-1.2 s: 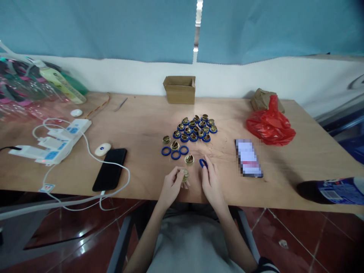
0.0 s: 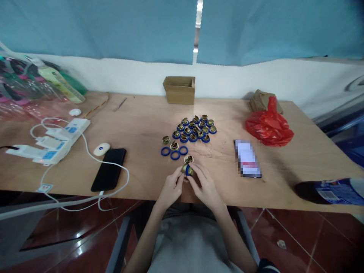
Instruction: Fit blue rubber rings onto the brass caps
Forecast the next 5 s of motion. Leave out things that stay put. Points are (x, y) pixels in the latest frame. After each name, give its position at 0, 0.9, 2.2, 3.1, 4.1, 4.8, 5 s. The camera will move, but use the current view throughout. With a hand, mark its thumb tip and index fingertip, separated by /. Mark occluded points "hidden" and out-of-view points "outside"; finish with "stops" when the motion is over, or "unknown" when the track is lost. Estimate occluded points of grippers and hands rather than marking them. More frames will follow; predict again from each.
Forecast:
brass cap: (187, 170) (188, 172) (188, 176) (189, 174) (187, 170) (190, 173) (193, 161)
blue rubber ring: (187, 171) (186, 171) (188, 173) (188, 173) (187, 171) (188, 173) (193, 162)
left hand: (185, 173)/(189, 167) (184, 174)/(187, 164) (182, 173)/(188, 168) (189, 179)/(190, 165) (187, 176)/(188, 165) (193, 179)/(192, 165) (197, 168)/(198, 155)
right hand: (190, 177)/(188, 163) (188, 179)/(186, 165) (194, 174)/(188, 174) (194, 177)/(189, 166) (195, 175)/(189, 174) (209, 156)/(209, 151) (206, 155)/(210, 151)

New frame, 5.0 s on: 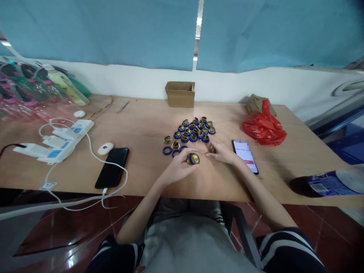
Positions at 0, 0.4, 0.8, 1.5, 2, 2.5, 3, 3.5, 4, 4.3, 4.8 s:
brass cap: (194, 159) (193, 145) (187, 143) (190, 147) (192, 148) (192, 149) (195, 152) (196, 154) stops
blue rubber ring: (193, 159) (192, 146) (187, 144) (190, 147) (192, 149) (192, 149) (194, 152) (196, 154) stops
left hand: (198, 165)/(198, 153) (196, 150)/(194, 139) (192, 148)/(188, 138) (194, 152)/(191, 141) (197, 155)/(193, 143) (197, 156)/(195, 144) (199, 157)/(196, 147) (198, 158)/(198, 147) (200, 159)/(199, 148) (200, 159)/(198, 148) (199, 160)/(201, 149)
right hand: (206, 154)/(209, 151) (206, 155)/(209, 151) (206, 155)/(205, 150) (206, 155)/(203, 151) (205, 155)/(205, 157) (202, 149)/(203, 151) (204, 149)/(203, 152) (201, 151)/(201, 152) (201, 153)/(202, 153) (202, 152)/(202, 154) (199, 154)/(203, 157)

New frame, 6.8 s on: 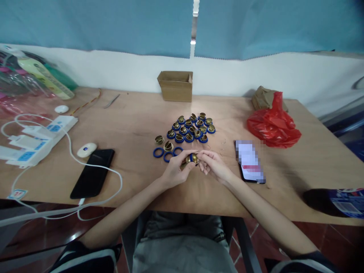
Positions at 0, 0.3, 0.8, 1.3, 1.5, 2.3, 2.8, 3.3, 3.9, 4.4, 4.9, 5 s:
left hand: (193, 163)/(198, 152) (193, 161)/(198, 150) (192, 161)/(198, 149) (192, 161)/(198, 150) (192, 162)/(199, 150) (193, 164)/(201, 152) (193, 163)/(200, 150) (193, 160)/(193, 143) (193, 161)/(195, 149) stops
right hand: (196, 155)/(197, 160) (196, 155)/(195, 161) (195, 155)/(197, 162) (195, 156)/(198, 162) (195, 157)/(198, 164) (196, 161)/(198, 166) (196, 155)/(199, 164) (195, 156)/(200, 155) (195, 159)/(199, 156) (195, 158)/(198, 156) (197, 154)/(200, 154) (198, 154)/(201, 154)

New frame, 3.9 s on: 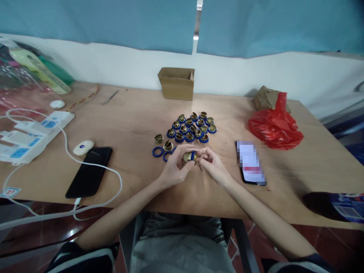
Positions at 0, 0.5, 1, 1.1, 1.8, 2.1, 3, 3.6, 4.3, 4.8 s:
brass cap: (192, 156) (194, 158) (194, 159) (193, 159) (192, 158) (192, 160) (193, 161) (193, 159) (207, 148) (219, 138)
blue rubber ring: (193, 156) (197, 157) (196, 158) (195, 158) (193, 158) (193, 159) (193, 161) (192, 160) (206, 150) (218, 139)
left hand: (194, 162)/(196, 149) (200, 167)/(193, 148) (198, 165)/(193, 151) (197, 164)/(193, 151) (194, 164)/(196, 150) (194, 165)/(197, 153) (195, 166)/(197, 152) (195, 169)/(197, 152) (192, 165)/(197, 149) (190, 162)/(191, 153)
right hand: (196, 160)/(200, 156) (195, 158)/(198, 157) (198, 154)/(201, 155) (199, 154)/(202, 155) (197, 155)/(201, 157) (195, 158)/(201, 158) (200, 158)/(196, 160) (195, 162)/(198, 159) (208, 145)/(214, 151) (221, 138)/(220, 139)

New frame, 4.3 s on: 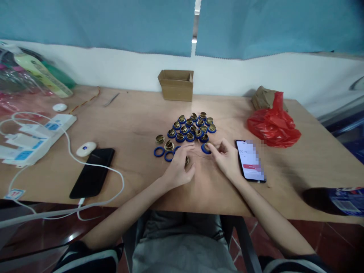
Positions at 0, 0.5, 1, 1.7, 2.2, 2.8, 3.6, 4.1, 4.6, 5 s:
brass cap: (207, 147) (218, 137) (222, 136) stops
blue rubber ring: (206, 149) (218, 139) (221, 137) stops
brass cap: (187, 161) (184, 163) (184, 162) (191, 152) (190, 150) (190, 151) (192, 156) stops
left hand: (193, 163)/(197, 148) (191, 161)/(191, 152) (185, 162)/(184, 157) (188, 156)/(192, 146) (191, 157)/(193, 145) (193, 156)/(194, 147) (195, 161)/(196, 151) stops
right hand: (208, 144)/(214, 150) (221, 137)/(219, 138) (220, 136)/(217, 133) (187, 157)/(192, 148) (194, 152)/(193, 147) (191, 153)/(193, 152) (210, 148)/(209, 147) stops

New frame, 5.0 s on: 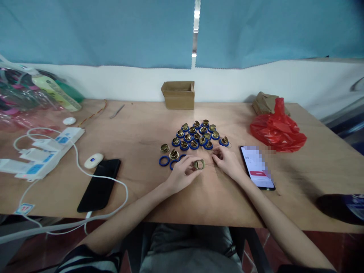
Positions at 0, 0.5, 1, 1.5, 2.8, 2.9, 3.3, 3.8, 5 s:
brass cap: (198, 165) (198, 164) (198, 164) (199, 164) (186, 154) (187, 154) (189, 155) (194, 158) (197, 157)
blue rubber ring: (183, 159) (183, 159) (183, 159) (183, 159) (191, 164) (194, 162) (203, 151) (195, 158) (196, 157)
left hand: (201, 169)/(202, 160) (200, 168)/(202, 159) (199, 168)/(202, 159) (199, 169)/(202, 159) (191, 157)/(190, 148) (191, 157)/(191, 148) (194, 160)/(191, 148) (196, 165)/(193, 151) (194, 158)/(198, 151)
right hand: (214, 155)/(213, 154) (215, 155)/(213, 153) (215, 154)/(213, 154) (215, 155)/(213, 153) (192, 167)/(192, 167) (194, 166)/(193, 167) (203, 158)/(202, 149) (196, 165)/(196, 151) (198, 164)/(197, 149)

